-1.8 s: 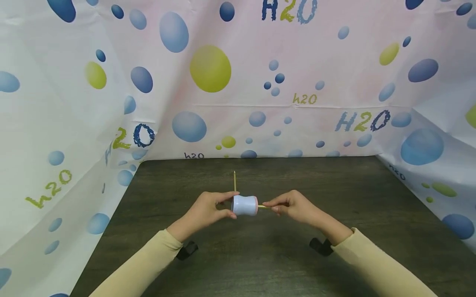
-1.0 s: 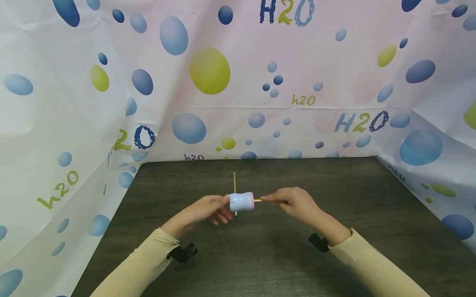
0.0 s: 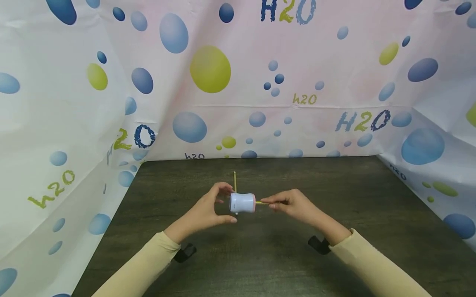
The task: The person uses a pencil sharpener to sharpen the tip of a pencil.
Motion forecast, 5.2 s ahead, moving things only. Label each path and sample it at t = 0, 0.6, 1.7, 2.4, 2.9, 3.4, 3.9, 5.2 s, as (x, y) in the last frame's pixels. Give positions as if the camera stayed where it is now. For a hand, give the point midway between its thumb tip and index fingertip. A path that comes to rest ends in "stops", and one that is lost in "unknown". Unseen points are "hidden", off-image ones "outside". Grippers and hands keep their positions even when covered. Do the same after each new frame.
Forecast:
left hand: (233, 204) (235, 205) (232, 196) (237, 211) (231, 193) (238, 207) stops

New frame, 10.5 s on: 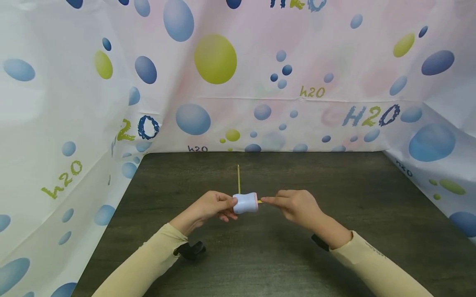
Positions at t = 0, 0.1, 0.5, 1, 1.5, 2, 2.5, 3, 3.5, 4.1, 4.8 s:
light blue pencil sharpener with pink end: (245, 202) (245, 202) (249, 203) (245, 196) (245, 200) (247, 197) (247, 198) (249, 195) (250, 201) (250, 192) (254, 202)
yellow pencil: (262, 201) (262, 201) (268, 205) (265, 198) (261, 199) (266, 200) (267, 200) (265, 196) (269, 203) (266, 193) (273, 205)
left hand: (239, 202) (239, 202) (240, 204) (232, 185) (238, 199) (238, 200) (240, 201) (240, 196) (241, 205) (239, 186) (246, 204)

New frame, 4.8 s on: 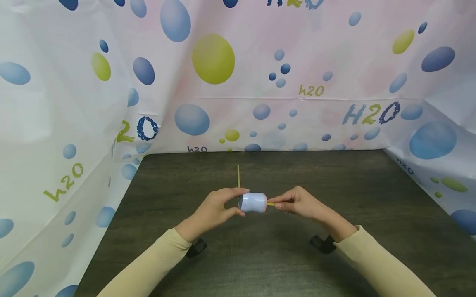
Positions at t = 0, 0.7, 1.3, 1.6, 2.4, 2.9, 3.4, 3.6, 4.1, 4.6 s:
light blue pencil sharpener with pink end: (254, 202) (254, 194) (250, 205) (251, 203) (248, 198) (247, 197) (247, 197) (245, 200) (248, 199) (248, 193)
yellow pencil: (272, 205) (271, 196) (267, 204) (269, 204) (264, 199) (266, 198) (264, 197) (262, 200) (267, 200) (265, 193)
left hand: (246, 204) (238, 188) (243, 208) (244, 206) (241, 199) (239, 200) (236, 194) (239, 201) (239, 203) (236, 189)
right hand: (271, 206) (273, 199) (269, 206) (270, 205) (270, 200) (266, 201) (270, 200) (268, 201) (266, 202) (270, 196)

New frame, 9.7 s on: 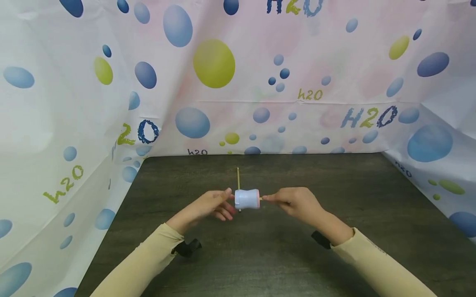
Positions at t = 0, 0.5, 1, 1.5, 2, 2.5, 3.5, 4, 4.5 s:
light blue pencil sharpener with pink end: (247, 199) (247, 201) (245, 198) (223, 187) (222, 187) (218, 187) (213, 185) stops
yellow pencil: (263, 198) (265, 203) (268, 203) (285, 197) (287, 195) (288, 191) (286, 178) (281, 177) (275, 175)
left hand: (235, 194) (239, 204) (237, 199) (216, 189) (215, 189) (211, 189) (204, 187) stops
right hand: (269, 201) (266, 206) (269, 203) (284, 197) (284, 195) (285, 189) (280, 171) (276, 171) (271, 170)

